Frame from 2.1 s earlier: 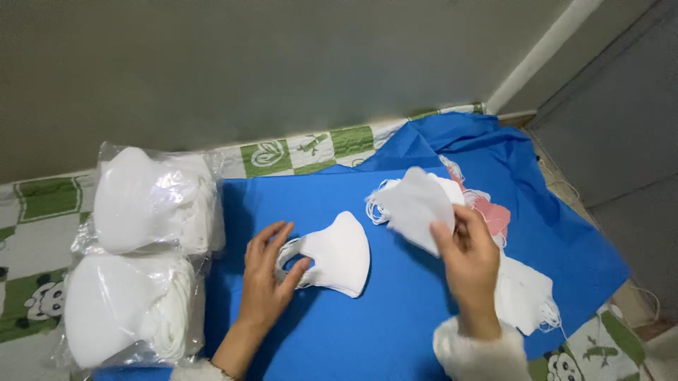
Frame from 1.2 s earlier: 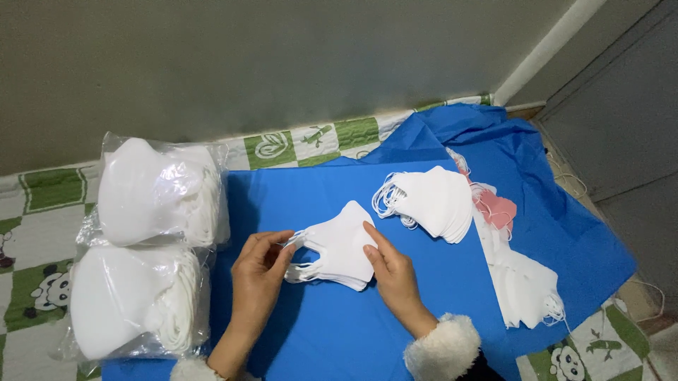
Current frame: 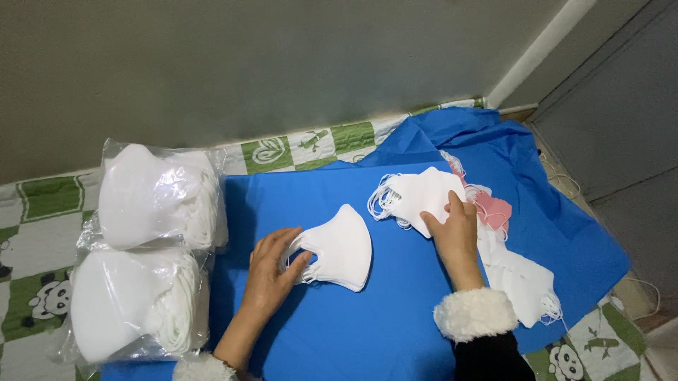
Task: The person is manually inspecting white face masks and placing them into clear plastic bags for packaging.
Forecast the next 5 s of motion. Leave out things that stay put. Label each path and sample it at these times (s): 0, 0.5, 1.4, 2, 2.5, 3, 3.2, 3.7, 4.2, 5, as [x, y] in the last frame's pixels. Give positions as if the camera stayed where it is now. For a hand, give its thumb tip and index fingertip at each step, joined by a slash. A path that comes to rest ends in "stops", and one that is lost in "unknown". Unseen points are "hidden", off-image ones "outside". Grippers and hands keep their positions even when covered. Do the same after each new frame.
white face mask: [427, 198] [422, 194] [350, 242] [342, 242] [341, 247] [343, 245] [343, 245] [343, 245] [343, 245] hidden
white face mask: hidden hidden [429, 200] [429, 200] [429, 200] [429, 200] [429, 200] [429, 196] [419, 201] [338, 241]
left hand: [311, 257]/[301, 232] [315, 257]/[304, 231] [301, 260]/[304, 230] [292, 254]/[295, 239] [293, 260]/[297, 230] [300, 257]/[299, 231] [305, 256]/[300, 229] [314, 257]/[316, 227] [316, 257]/[301, 220] [295, 247]/[295, 233]
right hand: [425, 217]/[452, 196] [430, 217]/[450, 189] [381, 244]/[386, 223] [371, 252]/[366, 232] [373, 254]/[364, 228] [424, 224]/[426, 203] [429, 214]/[454, 195] [426, 211]/[455, 187] [434, 223]/[449, 187] [364, 249]/[364, 225]

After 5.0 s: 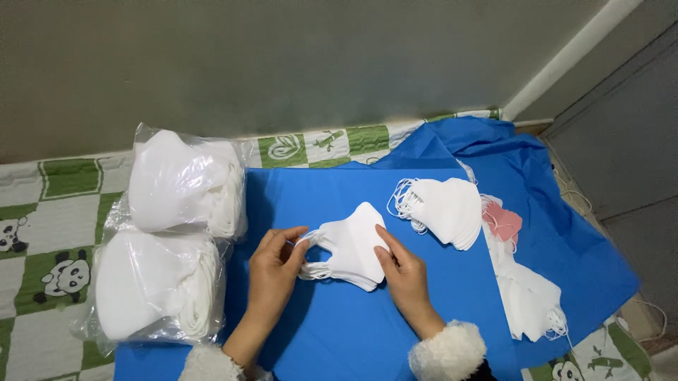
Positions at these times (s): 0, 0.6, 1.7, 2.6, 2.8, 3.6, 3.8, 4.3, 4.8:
white face mask: [444, 208] [444, 208] [446, 205] [359, 241] [355, 241] [350, 246] hidden hidden hidden
left hand: [308, 246]/[309, 232] [307, 255]/[313, 234] [321, 247]/[306, 225] [304, 242]/[305, 225] [305, 243]/[305, 231] [341, 245]/[320, 217] [352, 253]/[332, 220] [337, 268]/[345, 243] [341, 272]/[342, 240]
right hand: [376, 253]/[377, 228] [374, 257]/[376, 233] [440, 224]/[462, 198] [380, 251]/[377, 227] [377, 248]/[377, 226] [372, 253]/[381, 228] [369, 254]/[378, 227] [359, 275]/[370, 229] [360, 280]/[365, 232]

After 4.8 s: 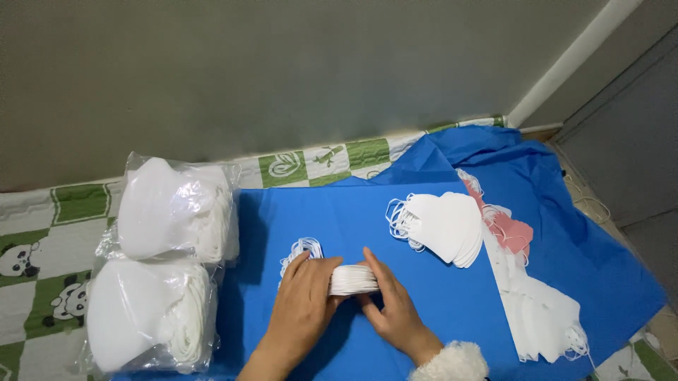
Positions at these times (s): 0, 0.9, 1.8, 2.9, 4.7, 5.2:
stack of white face masks: [345, 279] [345, 284] [346, 290] [346, 299] [353, 289] [354, 288]
left hand: [341, 293]/[340, 262] [357, 299]/[335, 260] [348, 300]/[340, 274] [330, 299]/[321, 291] [322, 266]/[311, 266] [321, 266]/[311, 266]
right hand: [363, 300]/[365, 251] [364, 313]/[372, 258] [361, 317]/[367, 260] [369, 296]/[362, 276] unknown

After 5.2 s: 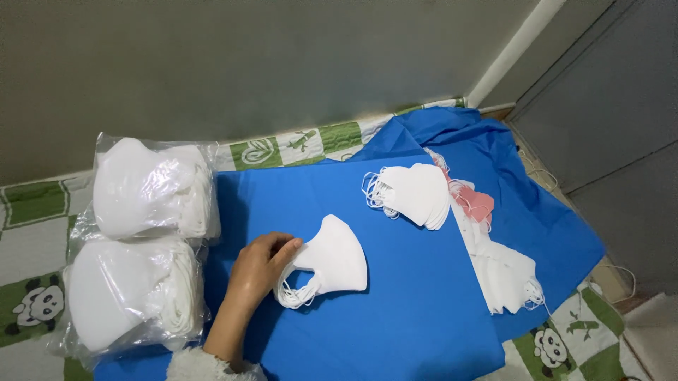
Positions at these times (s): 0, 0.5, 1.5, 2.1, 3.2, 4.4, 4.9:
clear plastic bag: hidden hidden [381, 270] [333, 155] [296, 188] [288, 196] [282, 196]
left hand: [300, 240]/[289, 243] [314, 245]/[300, 225] [335, 270]/[336, 269] [292, 218]/[291, 213] [274, 228]/[274, 227] [284, 235]/[286, 213] [281, 236]/[287, 216]

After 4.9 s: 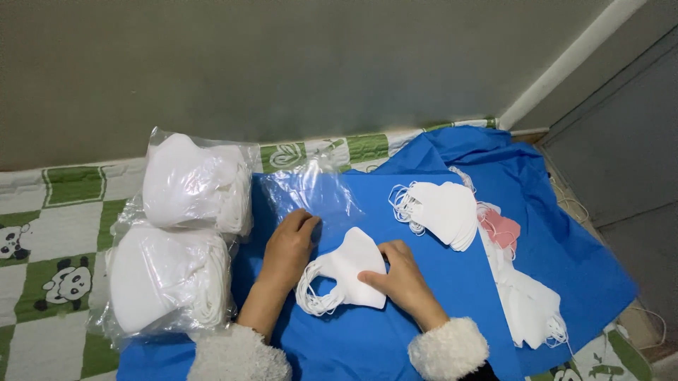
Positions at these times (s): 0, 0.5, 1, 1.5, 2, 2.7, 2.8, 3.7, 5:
stack of white face masks: [351, 271] [345, 272] [345, 273] [347, 263] [345, 255] [351, 242] [350, 238] [344, 229] [350, 230]
clear plastic bag: [314, 199] [331, 210] [329, 206] [326, 207] [326, 208] stops
left hand: [309, 238]/[317, 219] [324, 241]/[326, 235] [322, 236]/[325, 227] [317, 248]/[330, 235] [303, 245]/[305, 229] [306, 249]/[308, 235] [307, 250]/[308, 233] [297, 270]/[300, 261] [344, 259]/[333, 224]
right hand: [363, 278]/[373, 257] [357, 276]/[350, 240] [355, 274]/[339, 255] [355, 272]/[348, 243] [360, 289]/[348, 247] [346, 271]/[328, 241] [343, 267]/[327, 235] [327, 257]/[307, 224] [381, 270]/[371, 256]

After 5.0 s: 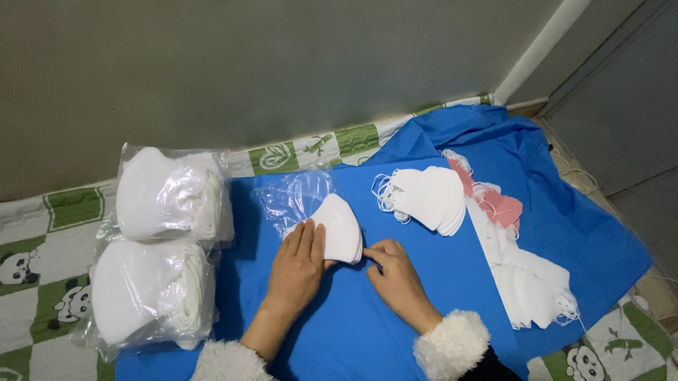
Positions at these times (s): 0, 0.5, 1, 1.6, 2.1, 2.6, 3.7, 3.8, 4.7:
clear plastic bag: [311, 215] [312, 214] [323, 217] [316, 221] [319, 222] [326, 225] [337, 228] stops
left hand: [335, 259]/[319, 226] [332, 257]/[319, 225] [333, 257]/[340, 238] [307, 287]/[299, 261] [303, 276]/[300, 248] [302, 268]/[300, 240] [340, 264]/[349, 236] [336, 263]/[351, 236] [316, 279]/[307, 262]
right hand: [373, 267]/[363, 254] [348, 287]/[332, 262] [342, 297]/[338, 277] [331, 301]/[320, 271] [334, 300]/[320, 272] [335, 304]/[320, 274] [325, 323]/[326, 290] [326, 324]/[326, 292] [326, 323]/[319, 291]

